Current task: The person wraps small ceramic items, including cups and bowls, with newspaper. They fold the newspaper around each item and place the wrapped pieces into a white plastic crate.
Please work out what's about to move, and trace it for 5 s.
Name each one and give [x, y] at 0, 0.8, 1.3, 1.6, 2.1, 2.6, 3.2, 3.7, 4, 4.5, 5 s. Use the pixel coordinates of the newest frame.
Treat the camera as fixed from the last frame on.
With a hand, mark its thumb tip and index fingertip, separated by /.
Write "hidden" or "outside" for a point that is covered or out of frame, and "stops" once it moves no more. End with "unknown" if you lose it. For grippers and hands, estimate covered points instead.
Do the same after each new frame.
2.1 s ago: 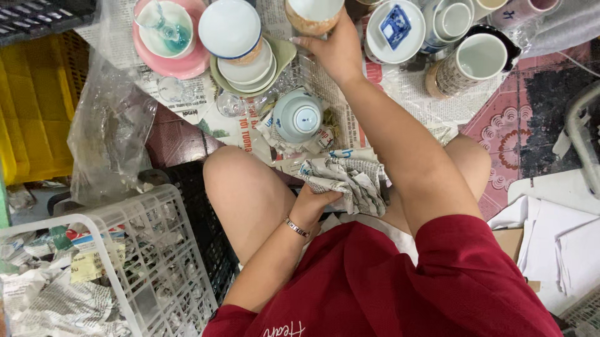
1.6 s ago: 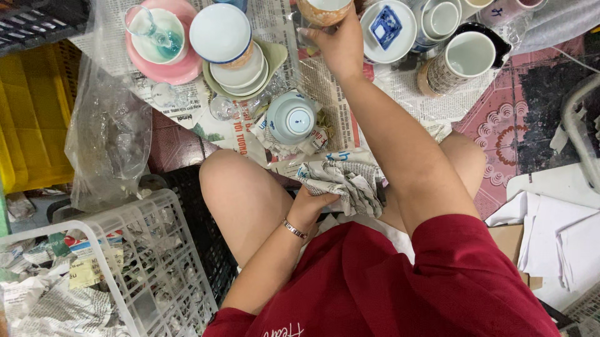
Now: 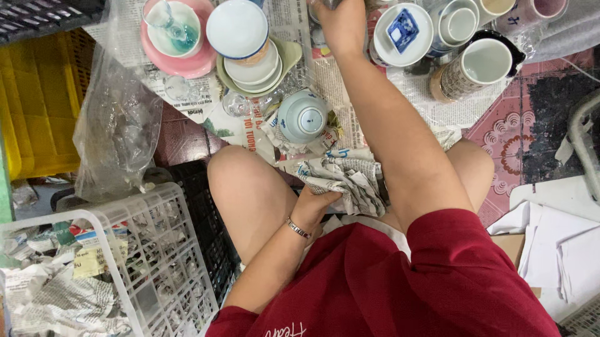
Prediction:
small newspaper sheet with blue lettering: [344, 181] [340, 179] [338, 169] [343, 166] [344, 170] [359, 173] [346, 151] [356, 93] [327, 109] hidden hidden
left hand: [338, 194]/[337, 172] [334, 192]/[333, 170] [337, 179]/[332, 162] [347, 186]/[333, 155] [331, 178]/[329, 173] [354, 188]/[344, 180] [333, 177]/[320, 167] [318, 141]/[294, 103] [309, 140]/[294, 104] [317, 137]/[297, 102] [314, 138]/[295, 103]
right hand: [315, 4]/outside [341, 56]/[354, 34] [375, 182]/[367, 150] [349, 183]/[356, 157] [352, 178]/[356, 155] [366, 159]/[365, 150] [356, 165]/[354, 151] [354, 120]/[348, 107] [337, 128]/[332, 115] [456, 45]/[436, 50] [334, 152]/[329, 146]

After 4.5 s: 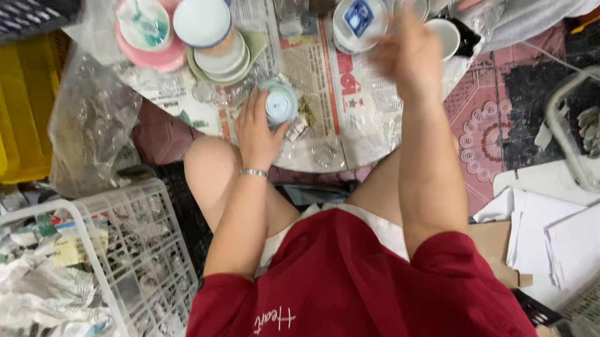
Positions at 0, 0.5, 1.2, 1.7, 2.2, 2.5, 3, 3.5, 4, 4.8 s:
small newspaper sheet with blue lettering: hidden hidden [318, 91] [304, 89] [309, 91] [297, 82] [297, 69] [374, 128] [350, 160] [330, 187]
folded newspaper piece: hidden hidden [93, 173] [128, 174] [108, 176] [110, 177] [115, 159] [296, 183] [308, 173] [306, 184]
folded gray newspaper sheet: hidden hidden [289, 44] [289, 44] [289, 44] [289, 44] [283, 44] [375, 102] hidden hidden
left hand: [287, 127]/[265, 93] [285, 128]/[263, 94] [285, 129]/[255, 93] [174, 176]/[162, 169] [166, 180]/[146, 161] [147, 181]/[140, 177] [126, 181]/[125, 172] [269, 158]/[265, 143] [285, 157]/[281, 141] [302, 154]/[299, 137]
right hand: [397, 30]/[384, 38] [304, 140]/[301, 136] [315, 126]/[330, 104] [311, 119]/[304, 86] [318, 114]/[311, 88] [311, 96]/[300, 80] [311, 88]/[305, 59] [375, 146]/[363, 140] [350, 171]/[349, 158] [332, 196]/[325, 183]

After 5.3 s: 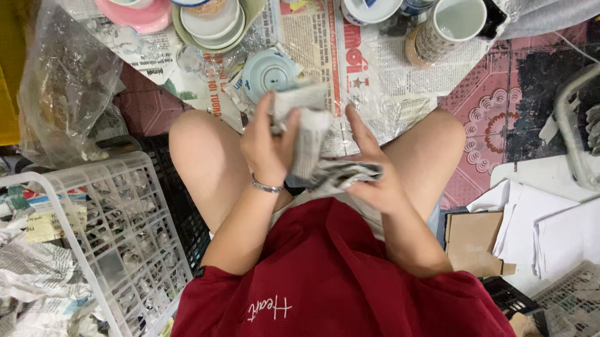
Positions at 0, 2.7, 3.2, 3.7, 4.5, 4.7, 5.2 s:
large newspaper sheet with blue headlines and photo: hidden hidden outside [309, 53] [334, 144] [343, 143] [252, 108]
left hand: [297, 114]/[272, 94] [290, 77]/[296, 70] [278, 72]/[289, 69] [254, 119]/[273, 80] [289, 144]/[301, 130] [298, 136]/[302, 140] [236, 124]/[251, 122]

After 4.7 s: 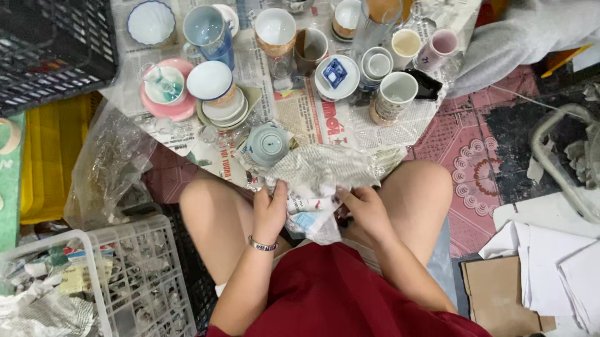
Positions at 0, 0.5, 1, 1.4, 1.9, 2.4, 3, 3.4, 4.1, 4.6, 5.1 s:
white saucer with colorful motifs: hidden [338, 150] [319, 139] [305, 127] [311, 125] stops
large newspaper sheet with blue headlines and photo: [317, 185] [243, 166] [242, 154] [243, 170] [252, 160] [272, 164] [279, 165] [291, 156] [288, 183] [292, 198] [307, 187]
left hand: [277, 181]/[283, 186] [229, 179]/[243, 178] [235, 175]/[249, 169] [237, 170]/[261, 161] [255, 168]/[271, 162] [261, 190]/[263, 178] [285, 185]/[280, 179] [280, 180]/[253, 167] [276, 183]/[277, 167] [256, 194]/[263, 192] [275, 182]/[256, 157]
right hand: [341, 190]/[338, 184] [367, 172]/[365, 166] [359, 160]/[357, 154] [336, 146]/[348, 136] [314, 177]/[310, 199] [327, 172]/[322, 173] [326, 182]/[320, 167] [329, 170]/[321, 171] [319, 178]/[316, 175] [324, 173]/[323, 173] [350, 172]/[348, 160]

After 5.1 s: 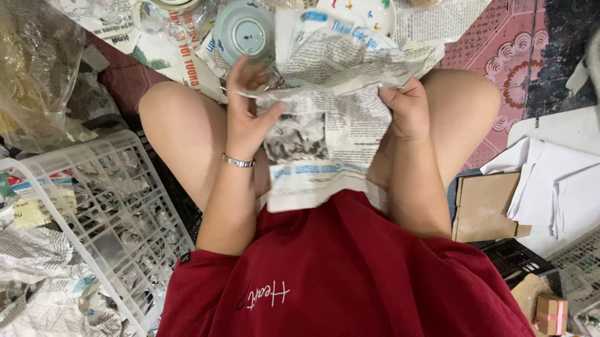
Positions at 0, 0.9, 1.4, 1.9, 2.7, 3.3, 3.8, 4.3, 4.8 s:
large newspaper sheet with blue headlines and photo: [323, 112] [313, 108] [318, 113] [313, 113] [328, 122] [311, 99] [316, 99] [311, 85] [314, 87]
left hand: [284, 106]/[257, 69] [273, 94]/[273, 84] [286, 120]/[286, 99] [280, 106]/[278, 84] [276, 135]/[287, 112] [271, 128]/[284, 116] [271, 126]/[276, 119] [276, 104]/[266, 114] [313, 118]/[313, 104]
right hand: [380, 92]/[380, 76] [359, 89]/[359, 75] [360, 98]/[359, 78] [373, 97]/[376, 86] [402, 127]/[404, 103] [376, 123]/[355, 106] [365, 116]/[355, 110] [364, 78]/[367, 84] [356, 77]/[367, 76]

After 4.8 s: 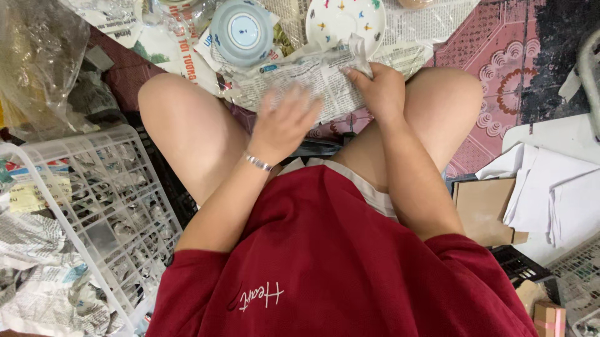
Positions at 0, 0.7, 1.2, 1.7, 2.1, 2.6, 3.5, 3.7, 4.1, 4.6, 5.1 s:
large newspaper sheet with blue headlines and photo: [307, 82] [319, 93] [307, 124] [308, 99] [308, 100] [307, 92] [313, 122] [312, 120] [309, 123] [315, 122] [308, 105]
left hand: [306, 112]/[306, 97] [318, 110]/[318, 79] [297, 110]/[288, 89] [275, 133]/[291, 100] [273, 124]/[289, 103] [285, 128]/[294, 112] [312, 108]/[312, 85] [309, 106]/[309, 79] [306, 111]/[299, 72] [306, 126]/[295, 107] [294, 106]/[290, 89]
right hand: [347, 72]/[359, 73] [336, 109]/[339, 118] [351, 128]/[338, 121] [357, 125]/[334, 109] [352, 118]/[330, 111] [352, 113]/[336, 100] [319, 108]/[343, 101] [320, 99]/[343, 83] [331, 109]/[336, 93] [336, 102]/[348, 100] [322, 117]/[318, 98]

